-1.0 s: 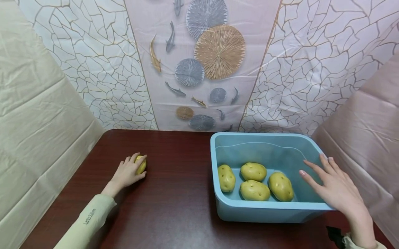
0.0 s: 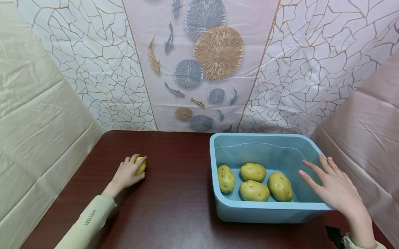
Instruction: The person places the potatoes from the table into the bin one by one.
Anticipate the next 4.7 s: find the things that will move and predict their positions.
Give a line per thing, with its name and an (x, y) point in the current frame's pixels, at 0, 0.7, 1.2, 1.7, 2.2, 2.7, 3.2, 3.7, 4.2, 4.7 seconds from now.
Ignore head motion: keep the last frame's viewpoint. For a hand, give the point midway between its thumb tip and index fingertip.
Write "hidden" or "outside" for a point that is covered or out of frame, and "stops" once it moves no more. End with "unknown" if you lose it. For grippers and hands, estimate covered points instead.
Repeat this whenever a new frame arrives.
yellow potato: (140, 165) (143, 165) (147, 165) (150, 165) (154, 166) (156, 167) (162, 168) (167, 169) (173, 172) (178, 174)
left hand: (151, 164) (154, 163) (158, 163) (161, 164) (165, 165) (168, 165) (174, 167) (180, 169) (185, 172) (191, 173)

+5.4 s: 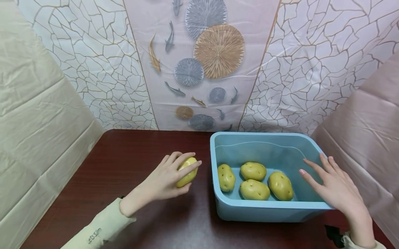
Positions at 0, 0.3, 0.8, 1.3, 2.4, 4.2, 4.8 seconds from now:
yellow potato: (186, 172) (190, 170) (198, 169) (208, 167) (227, 161) (243, 153) (247, 151)
left hand: (199, 172) (203, 171) (212, 169) (221, 168) (240, 162) (255, 157) (259, 155)

